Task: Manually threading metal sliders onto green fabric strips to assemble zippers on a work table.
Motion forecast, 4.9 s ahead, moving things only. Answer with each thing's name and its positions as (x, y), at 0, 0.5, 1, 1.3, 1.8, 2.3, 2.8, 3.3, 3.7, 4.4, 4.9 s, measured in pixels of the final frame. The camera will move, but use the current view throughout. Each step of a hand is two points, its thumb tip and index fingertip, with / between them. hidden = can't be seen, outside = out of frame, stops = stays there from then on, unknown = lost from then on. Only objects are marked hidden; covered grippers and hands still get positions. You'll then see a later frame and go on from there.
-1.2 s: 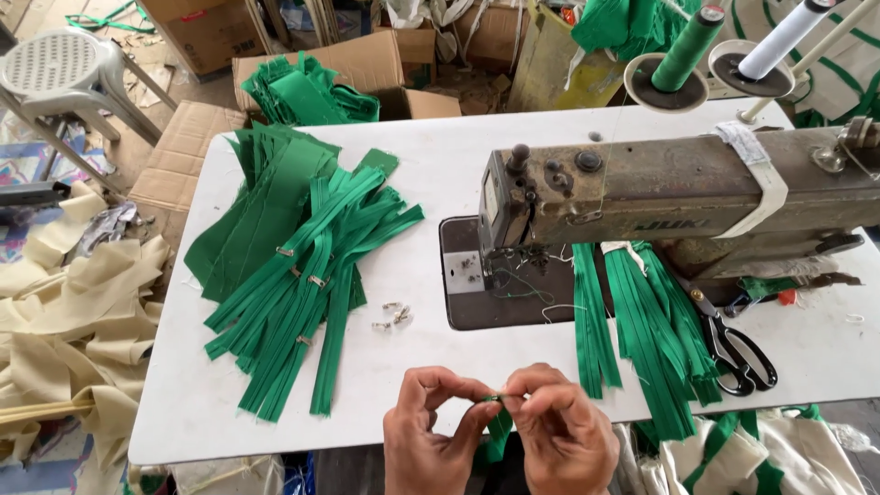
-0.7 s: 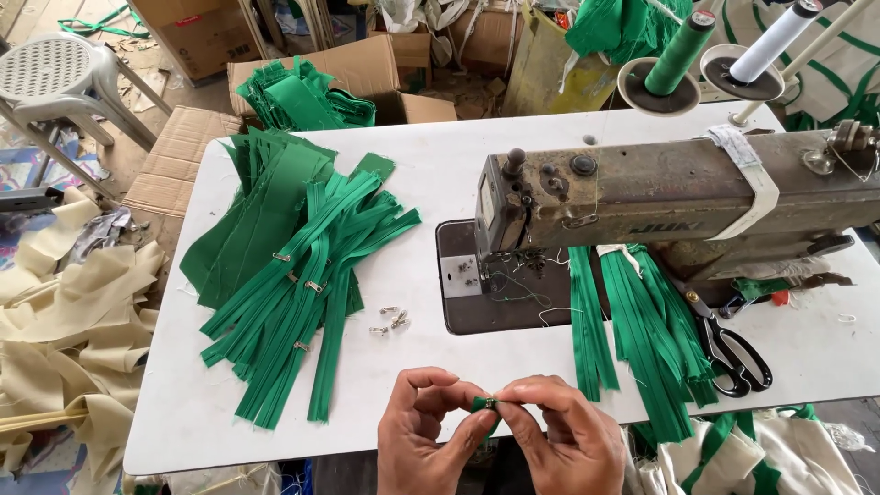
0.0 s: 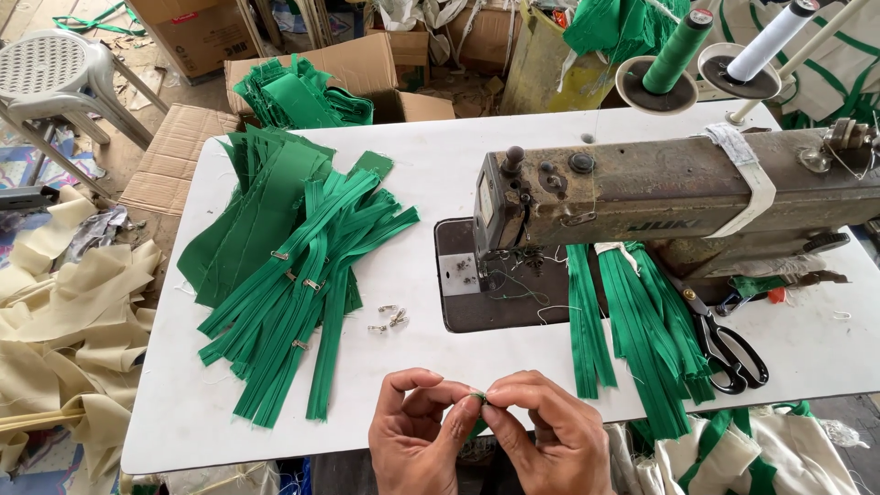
green zipper strip: (478, 410) (483, 404) (483, 397) (486, 404) (485, 413) (495, 420) (465, 420) (471, 419) (476, 418) stops
small metal zipper slider: (484, 397) (489, 397) (495, 397) (496, 403) (498, 412) (507, 417) (502, 420) (509, 423) (516, 423) stops
left hand: (476, 402)/(440, 385) (476, 403)/(440, 407) (489, 404)/(461, 392) (486, 409)/(459, 397) (498, 420)/(458, 395) (505, 423)/(461, 404) (500, 426)/(466, 398) (508, 429)/(474, 405) (515, 429)/(472, 403) (519, 427)/(483, 405) (518, 429)/(479, 405)
right hand: (482, 408)/(485, 404) (490, 417)/(492, 418) (498, 410)/(504, 389) (501, 405)/(502, 396) (511, 420)/(524, 406) (522, 437)/(545, 445) (518, 428)/(515, 410) (523, 419)/(515, 413) (529, 419)/(527, 413) (534, 433)/(539, 436) (529, 431)/(526, 411)

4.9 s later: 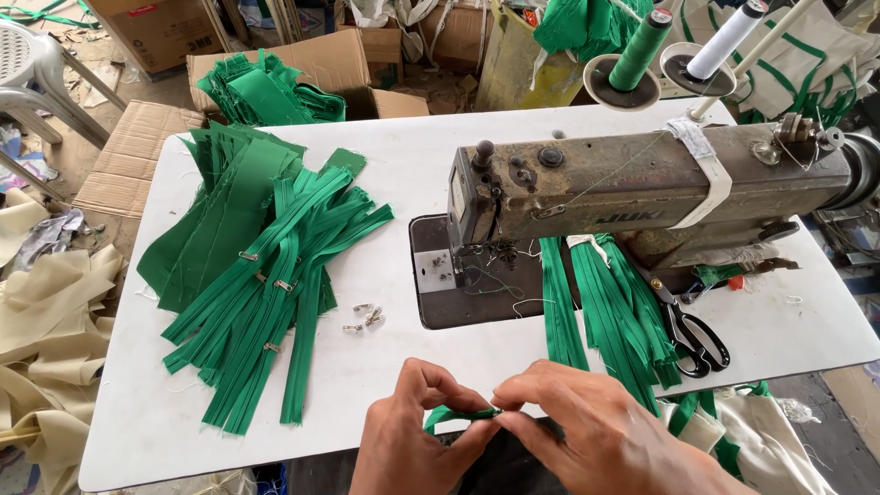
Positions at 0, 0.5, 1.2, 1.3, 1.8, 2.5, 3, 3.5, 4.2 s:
green zipper strip: (458, 414) (469, 412) (464, 425) (465, 419) (470, 417) (471, 430) stops
small metal zipper slider: (496, 410) (499, 414) (497, 421) (497, 422) hidden hidden (489, 428) stops
left hand: (495, 419)/(456, 397) (496, 426)/(451, 399) (493, 431)/(453, 405) (492, 429)/(454, 405) (498, 425)/(455, 399) (474, 430)/(434, 414) (485, 431)/(444, 416) (492, 437)/(453, 414) (491, 438)/(451, 412)
right hand: (505, 419)/(502, 400) (510, 404)/(500, 372) (497, 419)/(514, 434) (504, 414)/(518, 429) (503, 419)/(511, 412) (502, 429)/(504, 409) (498, 423)/(504, 429) (497, 419)/(493, 409) (498, 423)/(490, 392)

